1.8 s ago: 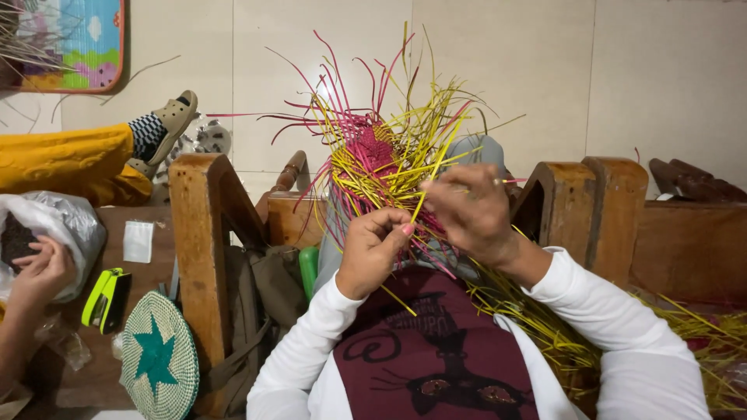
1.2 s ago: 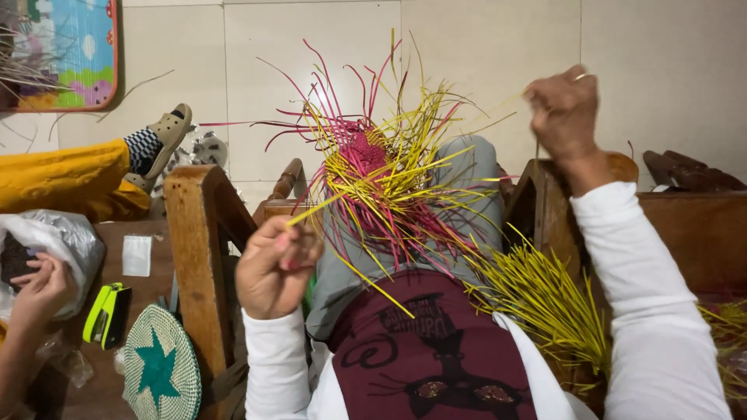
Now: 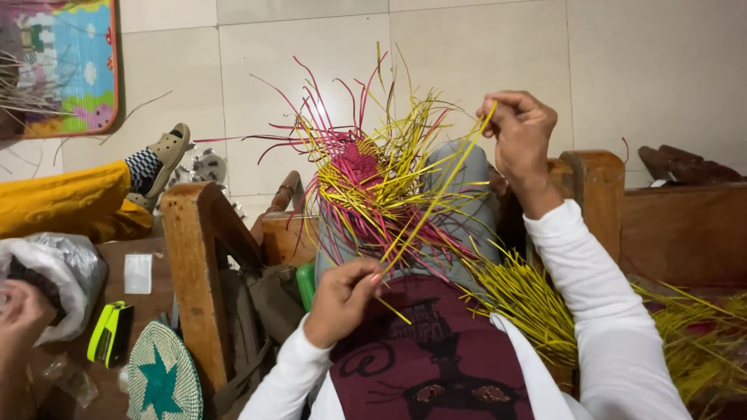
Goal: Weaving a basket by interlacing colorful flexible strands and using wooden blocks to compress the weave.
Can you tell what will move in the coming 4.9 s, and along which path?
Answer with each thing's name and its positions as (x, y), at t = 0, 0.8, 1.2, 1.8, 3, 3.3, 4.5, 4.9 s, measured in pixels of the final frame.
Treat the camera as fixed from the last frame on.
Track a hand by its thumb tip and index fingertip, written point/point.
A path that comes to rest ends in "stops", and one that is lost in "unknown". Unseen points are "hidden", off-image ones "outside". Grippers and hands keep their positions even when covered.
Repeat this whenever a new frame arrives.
pink and yellow partly woven basket: (360, 169) (360, 169) (360, 169) (360, 169) (345, 173) (341, 202) (340, 203) (334, 199)
single yellow weaving strand: (441, 190) (422, 254) (421, 252) (389, 217) (321, 191) (328, 203) (341, 194) (348, 196)
left hand: (381, 277)/(387, 277) (398, 234)/(407, 230) (393, 250)/(396, 250) (344, 252)/(347, 254) (305, 204)/(306, 207) (318, 211)/(312, 214) (326, 208)/(321, 212) (325, 206)/(323, 211)
right hand: (486, 102)/(488, 100) (413, 245)/(415, 241) (431, 263)/(434, 263) (467, 165)/(462, 161) (349, 223)/(337, 189) (357, 258)/(331, 246) (338, 250)/(329, 222) (333, 243)/(328, 223)

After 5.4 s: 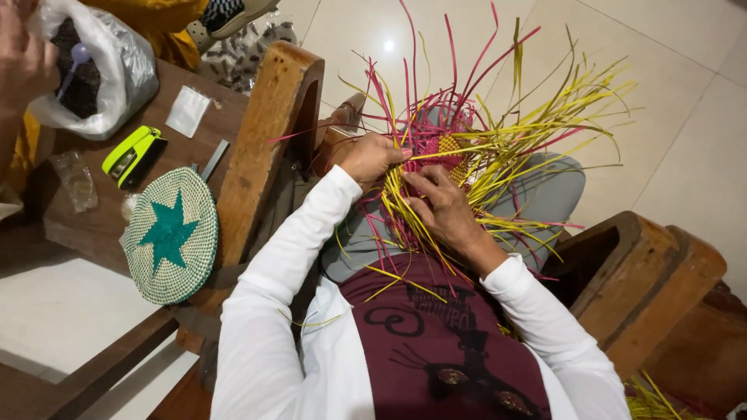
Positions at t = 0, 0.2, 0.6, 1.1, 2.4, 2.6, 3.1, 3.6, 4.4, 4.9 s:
left hand: (408, 154)/(405, 160) (408, 156)/(403, 161) (410, 154)/(406, 156) (415, 153)/(406, 158) (414, 168)/(409, 172) (411, 165)/(407, 172) (413, 159)/(394, 176) (413, 159)/(410, 168) (412, 161)/(403, 158) (414, 161)/(409, 164)
right hand: (404, 200)/(403, 175) (406, 204)/(402, 182) (422, 185)/(418, 187) (420, 178)/(412, 180) (421, 163)/(417, 166) (427, 147)/(418, 145) (419, 158)/(426, 157) (419, 186)/(418, 187) (408, 187)/(412, 181) (415, 200)/(422, 192)

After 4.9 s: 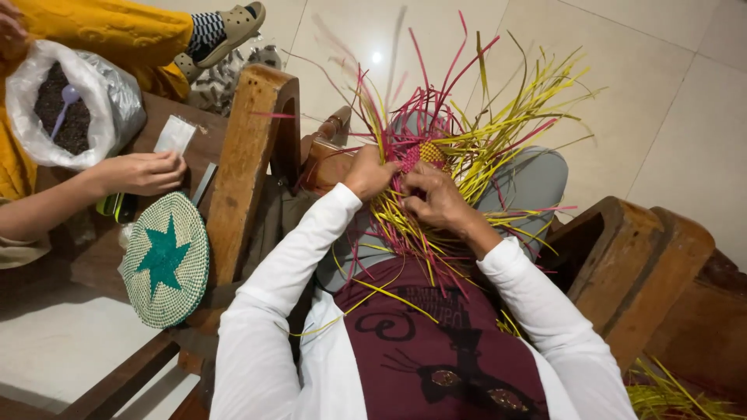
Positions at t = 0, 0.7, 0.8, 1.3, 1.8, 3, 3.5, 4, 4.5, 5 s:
left hand: (397, 165)/(392, 168) (402, 166)/(399, 170) (401, 163)/(401, 168) (404, 166)/(401, 171) (391, 150)/(387, 161) (387, 154)/(398, 145) (393, 153)/(393, 150) (379, 184)/(380, 180) (403, 171)/(395, 171) (399, 174)/(398, 168)
right hand: (401, 203)/(407, 194) (449, 150)/(466, 129) (401, 182)/(396, 167) (545, 112)/(622, 98) (409, 179)/(407, 169) (413, 183)/(407, 169) (412, 182)/(406, 171) stops

